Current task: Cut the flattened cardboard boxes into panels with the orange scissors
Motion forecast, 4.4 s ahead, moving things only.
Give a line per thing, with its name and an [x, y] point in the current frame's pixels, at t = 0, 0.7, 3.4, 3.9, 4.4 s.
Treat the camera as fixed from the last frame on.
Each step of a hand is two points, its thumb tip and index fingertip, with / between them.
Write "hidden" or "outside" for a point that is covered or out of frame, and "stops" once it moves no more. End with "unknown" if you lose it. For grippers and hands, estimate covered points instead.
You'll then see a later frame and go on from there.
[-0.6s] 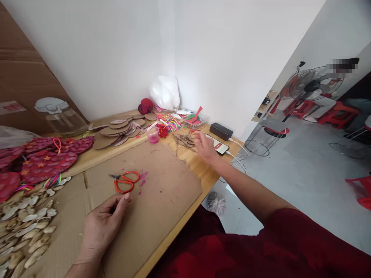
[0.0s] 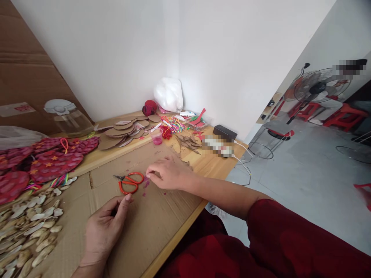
large flattened cardboard box: [23, 68] [23, 68] outside hidden hidden
left hand: [131, 198]/[130, 200] [120, 198]/[120, 200] unknown
right hand: [148, 175]/[149, 178] [147, 172]/[155, 177] [47, 83]/[50, 80] unknown

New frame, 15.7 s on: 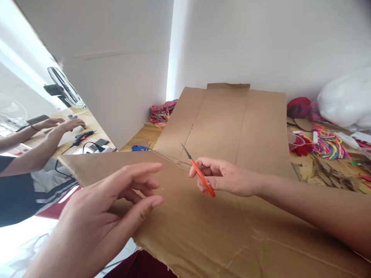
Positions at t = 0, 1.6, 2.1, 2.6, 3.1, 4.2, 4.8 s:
large flattened cardboard box: [212, 181] [215, 179] [210, 179] [206, 180] [204, 177] [200, 180] [198, 181]
orange-handled scissors: [198, 171] [215, 129] [199, 161] [179, 166] [170, 163] [168, 163] [171, 166]
left hand: [159, 197]/[163, 172] [179, 239]/[178, 206] unknown
right hand: [198, 183]/[192, 177] [205, 127]/[207, 136] [194, 165]/[197, 166] [180, 171]/[182, 173] [172, 168]/[174, 169] [173, 168]/[172, 170] [177, 170]/[177, 171]

